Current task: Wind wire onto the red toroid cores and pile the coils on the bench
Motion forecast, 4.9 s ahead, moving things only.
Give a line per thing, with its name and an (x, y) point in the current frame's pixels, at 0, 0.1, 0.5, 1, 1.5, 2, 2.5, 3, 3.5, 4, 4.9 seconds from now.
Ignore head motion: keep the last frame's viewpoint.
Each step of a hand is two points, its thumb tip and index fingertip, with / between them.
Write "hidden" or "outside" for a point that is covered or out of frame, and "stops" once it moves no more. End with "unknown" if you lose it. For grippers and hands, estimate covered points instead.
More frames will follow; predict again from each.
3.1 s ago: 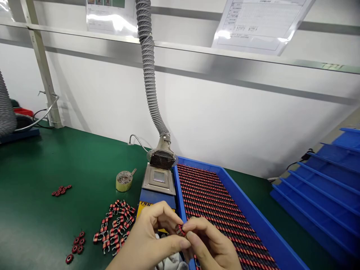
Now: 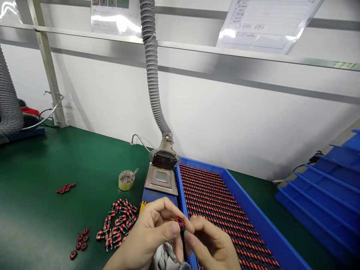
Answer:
red toroid core with wire: (179, 223) (185, 229) (188, 231) (188, 230) (190, 232) (187, 232) (187, 238) (182, 233) (177, 229) (172, 225) hidden
left hand: (183, 225)/(186, 223) (187, 228)/(186, 228) (188, 224)/(184, 229) (189, 223)/(185, 229) (194, 226)/(192, 234) (194, 232)/(185, 234) (195, 238)/(187, 236) (192, 229)/(182, 230) (191, 228)/(188, 229) (178, 219)/(184, 231) (176, 218)/(185, 230)

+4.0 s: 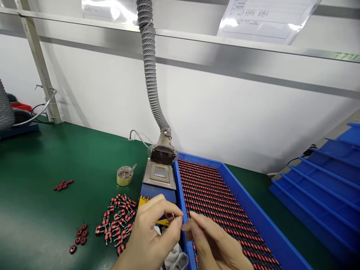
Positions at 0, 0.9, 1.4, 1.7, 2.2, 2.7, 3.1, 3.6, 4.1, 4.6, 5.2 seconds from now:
left hand: (177, 214)/(183, 226) (175, 213)/(183, 224) (178, 215)/(185, 229) (173, 212)/(181, 224) (177, 213)/(184, 228) (180, 217)/(188, 229) (178, 216)/(183, 225) (177, 216)/(186, 228) (179, 219)/(189, 228) (181, 221)/(187, 233) (179, 203)/(179, 212)
right hand: (191, 220)/(192, 213) (198, 214)/(190, 233) (191, 213)/(185, 231) (190, 217)/(190, 215) (198, 216)/(190, 232) (193, 211)/(188, 229) (186, 221)/(187, 219) (198, 212)/(191, 235) (193, 212)/(186, 228) (195, 222)/(190, 229) (178, 216)/(179, 207)

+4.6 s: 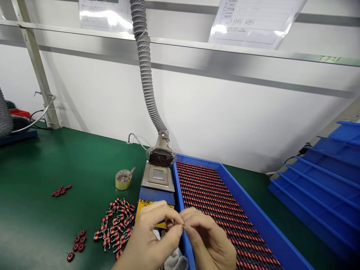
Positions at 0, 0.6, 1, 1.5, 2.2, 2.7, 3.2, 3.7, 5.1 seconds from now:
red toroid core with wire: (170, 224) (169, 219) (168, 215) (166, 217) (163, 220) (174, 211) (167, 220) (164, 219) (166, 216)
left hand: (177, 222)/(182, 234) (174, 204)/(174, 213) (154, 194)/(156, 204) (173, 211)/(175, 214) (162, 195)/(162, 203) (167, 219)/(181, 209) (155, 192)/(154, 196) (155, 191)/(157, 200) (170, 203)/(166, 206)
right hand: (189, 222)/(185, 229) (173, 216)/(174, 208) (172, 213)/(170, 209) unknown

